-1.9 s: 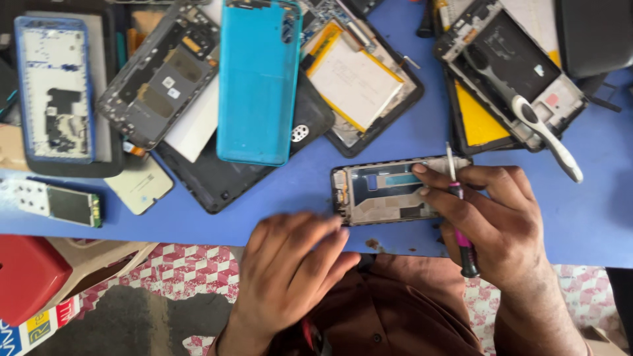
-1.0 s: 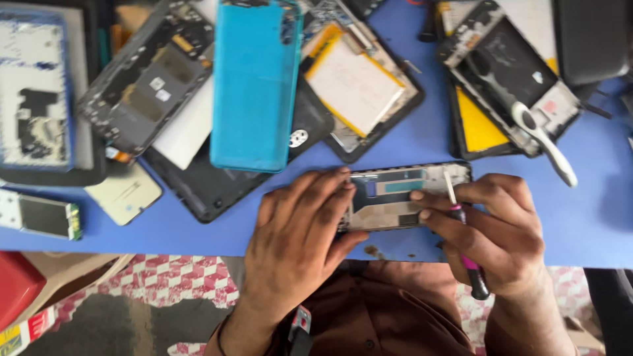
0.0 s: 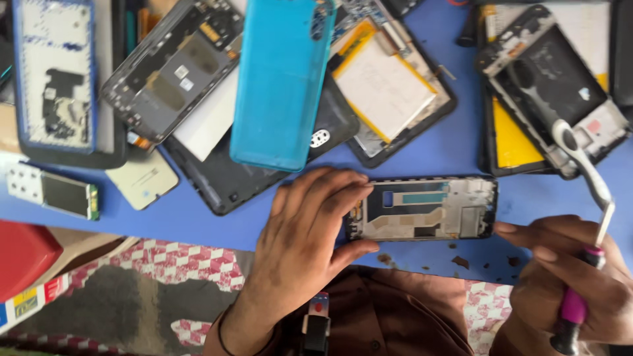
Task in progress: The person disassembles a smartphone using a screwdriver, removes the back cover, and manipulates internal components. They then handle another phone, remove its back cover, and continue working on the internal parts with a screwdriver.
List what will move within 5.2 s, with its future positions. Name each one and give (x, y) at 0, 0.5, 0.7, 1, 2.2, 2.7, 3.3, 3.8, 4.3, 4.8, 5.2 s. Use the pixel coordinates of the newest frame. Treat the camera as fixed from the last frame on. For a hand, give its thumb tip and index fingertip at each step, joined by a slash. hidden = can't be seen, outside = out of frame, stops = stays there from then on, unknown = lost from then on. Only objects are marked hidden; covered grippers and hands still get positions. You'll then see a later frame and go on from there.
pink and black screwdriver: (586, 277) (584, 300) (593, 305) (598, 306) (632, 312) (627, 282) (432, 288) (466, 239) (427, 224) (426, 221) (432, 217)
phone midframe with teal strip: (422, 209) (417, 214) (417, 216) (420, 211) (440, 213) (433, 207) (388, 215) (203, 169) (48, 94) (39, 81) (19, 72)
left hand: (377, 251)/(361, 185) (375, 253)/(362, 179) (373, 259)/(363, 180) (364, 264)/(362, 178) (388, 245)/(375, 185) (383, 244)/(373, 186) (352, 263)/(333, 208) (202, 260)/(101, 254) (91, 170)/outside (66, 169)/outside (167, 160)/(122, 145)
right hand: (540, 256)/(548, 239) (543, 266)/(555, 245) (554, 251)/(541, 235) (590, 268)/(574, 232) outside/(597, 257) (604, 278)/(631, 226) (389, 282)/(381, 282) (410, 223)/(409, 219) (398, 217)/(379, 218) (405, 225)/(386, 221) (408, 217)/(391, 221)

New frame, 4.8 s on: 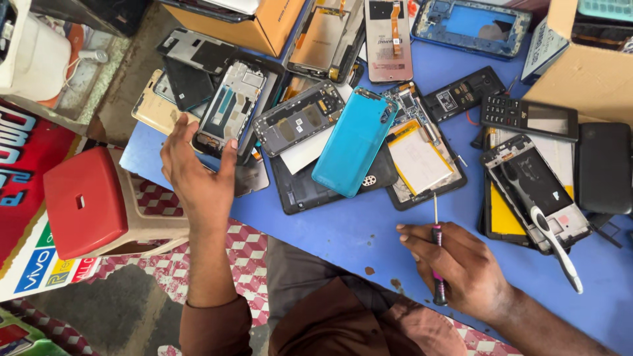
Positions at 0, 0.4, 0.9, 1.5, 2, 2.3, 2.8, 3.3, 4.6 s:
pink and black screwdriver: (438, 252) (442, 253) (444, 252) (440, 247) (434, 251) (427, 248) (426, 246) (463, 219) (449, 217)
phone midframe with teal strip: (233, 107) (224, 96) stops
dark grey back cover with stickers: (299, 119) (299, 119) (298, 113) (296, 110) (303, 117) (339, 131) (345, 128) (343, 133) (351, 128)
left hand: (236, 144)/(196, 124) (291, 158)/(277, 140) (285, 151)/(277, 146) (282, 140)/(277, 138) (287, 138)/(284, 139) (323, 164)/(319, 164) (343, 183)/(325, 169) (340, 185)/(324, 171) outside
right hand: (421, 259)/(411, 238) (425, 256)/(414, 242) (423, 248)/(415, 235) (422, 255)/(416, 235) (420, 264)/(411, 238) (413, 259)/(401, 237) (409, 250)/(398, 237) (433, 212)/(432, 196) (428, 211)/(424, 200)

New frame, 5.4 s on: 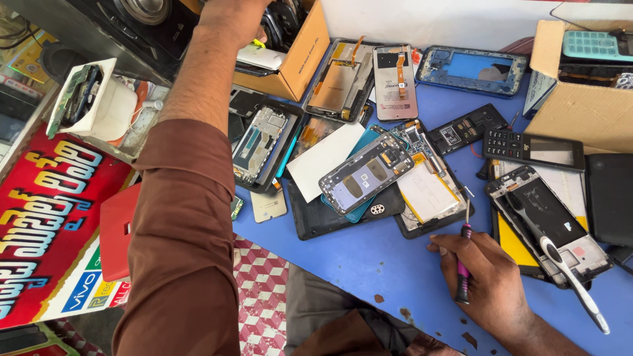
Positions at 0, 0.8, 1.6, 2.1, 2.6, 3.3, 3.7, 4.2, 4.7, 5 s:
pink and black screwdriver: (464, 253) (466, 252) (467, 251) (470, 253) (476, 251) (517, 257) (483, 270) (498, 261) (484, 264) (474, 265)
stack of phone frames and lilac cover: hidden hidden hidden (285, 43) (303, 81) (474, 237) (479, 240) (460, 233) (453, 236) (462, 256)
black phone frame with oval cutout: hidden hidden hidden hidden (297, 78) (459, 252) (468, 246) (449, 240) (440, 249) (451, 264)
left hand: (264, 30)/(269, 0) (266, 39)/(251, 28) (241, 34)/(234, 33) (259, 42)/(254, 42) (287, 53)/(271, 45) (456, 239)/(459, 197) (483, 243)/(490, 206) (462, 232)/(461, 187) (440, 267)/(438, 223) (431, 265)/(433, 242)
right hand: (444, 252)/(438, 238) (445, 248)/(440, 235) (445, 244)/(440, 234) (448, 246)/(443, 234) (450, 242)/(447, 233) (460, 290)/(516, 208) (446, 262)/(457, 239) (465, 252)/(459, 233) (451, 265)/(456, 241) (452, 271)/(452, 239)

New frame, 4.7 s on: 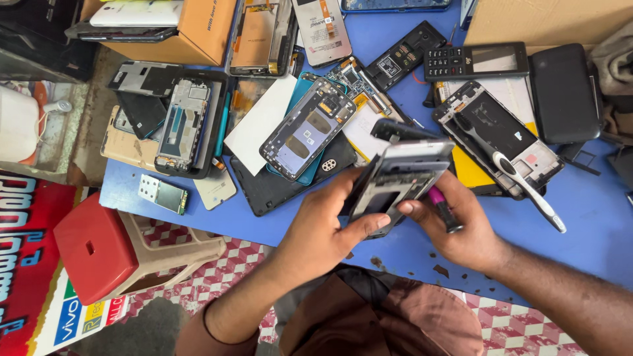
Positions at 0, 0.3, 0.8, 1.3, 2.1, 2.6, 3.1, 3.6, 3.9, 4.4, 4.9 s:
pink and black screwdriver: (437, 199) (427, 202) (460, 174) (427, 207) (424, 204) (428, 199) (430, 192) (435, 192) (468, 184) (524, 161) (494, 180)
grey Lenovo smartphone: hidden hidden hidden hidden hidden (361, 216) (361, 216) (361, 216) (371, 202) (386, 196) (370, 198)
stack of phone frames and lilac cover: (398, 180) (410, 200) (374, 208) (380, 207) (377, 199) (380, 197) (384, 185) (382, 187) (401, 168) (466, 127) (420, 155)
black phone frame with oval cutout: (388, 198) (401, 212) (344, 229) (344, 230) (355, 244) (351, 248) (353, 248) (354, 249) (373, 247) stops
left hand: (386, 220)/(377, 173) (376, 223)/(371, 198) (362, 219)/(362, 201) (371, 229)/(374, 202) (354, 226)/(362, 211) (367, 238)/(330, 197) (373, 250)/(329, 195) (376, 267)/(318, 191) (386, 283)/(327, 184) (411, 300)/(354, 179) (355, 227)/(352, 168)
right hand: (405, 209)/(406, 182) (408, 214)/(399, 182) (431, 168)/(422, 151) (394, 247)/(394, 190) (398, 240)/(391, 192) (396, 236)/(392, 189) (395, 224)/(399, 181) (402, 230)/(401, 184) (419, 216)/(433, 167) (476, 175)/(492, 148) (435, 204)/(460, 167)

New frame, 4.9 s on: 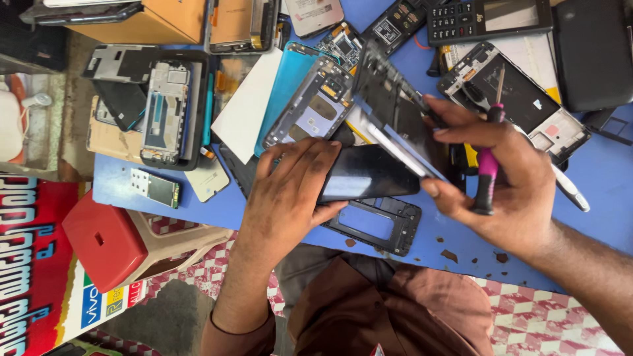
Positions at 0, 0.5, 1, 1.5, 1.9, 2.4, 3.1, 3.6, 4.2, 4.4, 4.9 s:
pink and black screwdriver: (491, 146) (423, 198) (376, 229) (379, 203) (385, 201) (407, 215) (495, 120) (383, 104) (422, 153) (417, 176) (443, 213)
grey Lenovo smartphone: (356, 174) (248, 146) (214, 159) (192, 167) (202, 168) (219, 161) (231, 161) (253, 163) (273, 174) (313, 191) (326, 185)
stack of phone frames and lilac cover: (405, 124) (340, 210) (326, 245) (324, 213) (335, 208) (349, 233) (419, 85) (322, 89) (326, 72) stops
black phone frame with oval cutout: (368, 222) (368, 222) (368, 222) (368, 222) (368, 222) (343, 197) hidden hidden hidden hidden hidden
left hand: (343, 206)/(333, 144) (207, 179)/(244, 177) (185, 212)/(230, 196) (181, 216)/(215, 184) (195, 213)/(218, 183) (212, 200)/(232, 177) (224, 201)/(239, 182) (238, 201)/(257, 186) (259, 207)/(266, 184) (310, 229)/(311, 180) (316, 196)/(334, 152)
right hand: (425, 179)/(451, 133) (380, 239)/(379, 195) (374, 262)/(344, 231) (364, 236)/(351, 198) (378, 230)/(357, 196) (399, 240)/(364, 204) (457, 130)/(452, 113) (383, 112)/(358, 83) (390, 171)/(378, 132) (388, 200)/(379, 164) (428, 252)/(422, 172)

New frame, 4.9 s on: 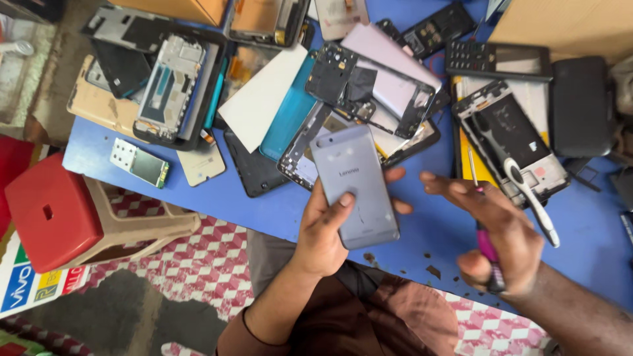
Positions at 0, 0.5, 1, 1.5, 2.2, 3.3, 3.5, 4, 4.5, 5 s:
pink and black screwdriver: (484, 232) (454, 294) (435, 260) (460, 241) (467, 283) (468, 268) (476, 266) (438, 263) (425, 261) (429, 268)
grey Lenovo smartphone: (355, 187) (345, 190) (324, 213) (357, 220) (378, 198) stops
left hand: (348, 196)/(366, 157) (310, 228)/(357, 161) (353, 288)/(298, 163) (363, 266)/(334, 179) (364, 237)/(350, 164) (370, 232)/(351, 167) (376, 232)/(353, 169) (361, 226)/(347, 166) stops
right hand: (467, 266)/(466, 192) (433, 308)/(422, 263) (413, 296)/(418, 251) (407, 254)/(415, 232) (436, 276)/(439, 251) (481, 304)/(442, 246) (499, 305)/(449, 241) (412, 266)/(416, 251) (405, 265)/(399, 249) (411, 279)/(403, 261)

